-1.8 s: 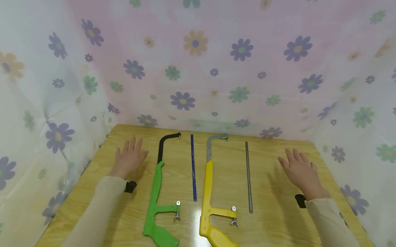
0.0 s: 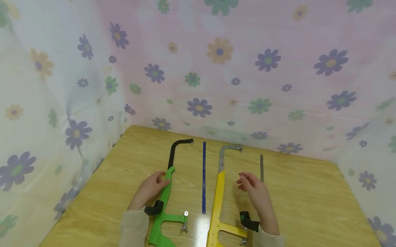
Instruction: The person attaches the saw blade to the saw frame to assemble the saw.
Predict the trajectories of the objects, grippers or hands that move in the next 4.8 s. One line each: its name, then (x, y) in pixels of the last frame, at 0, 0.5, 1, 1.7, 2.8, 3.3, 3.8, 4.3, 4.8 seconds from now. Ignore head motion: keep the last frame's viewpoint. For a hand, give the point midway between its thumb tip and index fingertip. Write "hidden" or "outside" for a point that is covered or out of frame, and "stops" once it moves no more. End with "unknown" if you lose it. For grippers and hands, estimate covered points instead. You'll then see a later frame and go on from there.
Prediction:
blue saw blade: (204, 178) (204, 178) (204, 178) (204, 178) (204, 177) (203, 176) (203, 176) (203, 175) (212, 174)
right hand: (244, 176) (226, 180) (215, 181) (208, 196) (209, 192) (210, 193) (211, 192) (210, 192) (210, 187)

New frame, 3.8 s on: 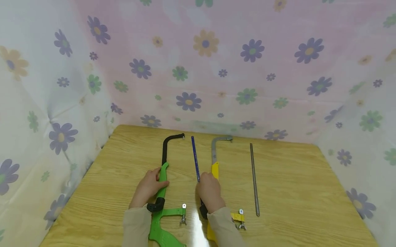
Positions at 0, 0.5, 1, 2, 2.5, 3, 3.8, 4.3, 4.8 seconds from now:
blue saw blade: (197, 169) (197, 168) (205, 166) (203, 166) (204, 167) (205, 167) (204, 171) stops

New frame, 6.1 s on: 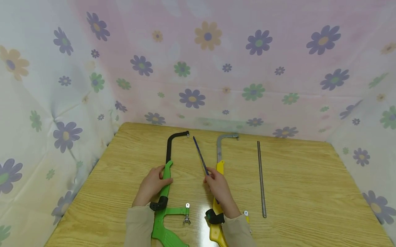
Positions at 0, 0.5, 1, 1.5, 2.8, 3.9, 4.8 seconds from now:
blue saw blade: (204, 165) (207, 164) (205, 166) (204, 165) (196, 169) (193, 168) (191, 168)
right hand: (209, 172) (213, 171) (210, 172) (208, 170) (199, 177) stops

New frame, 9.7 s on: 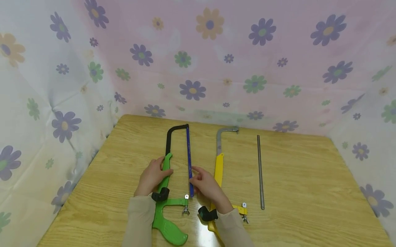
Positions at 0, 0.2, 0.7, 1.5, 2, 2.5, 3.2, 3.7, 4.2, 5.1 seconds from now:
right hand: (194, 173) (194, 173) (192, 171) (190, 172) (189, 174) (191, 172) (190, 181) (187, 202) (187, 215) (190, 217)

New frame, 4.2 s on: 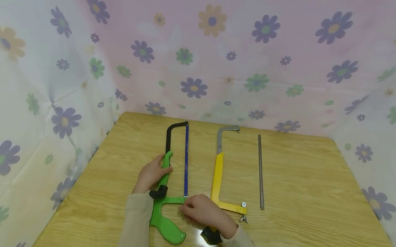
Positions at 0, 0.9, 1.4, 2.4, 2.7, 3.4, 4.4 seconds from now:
left hand: (171, 161) (171, 162) (171, 162) (171, 162) (171, 162) (170, 161) (186, 190)

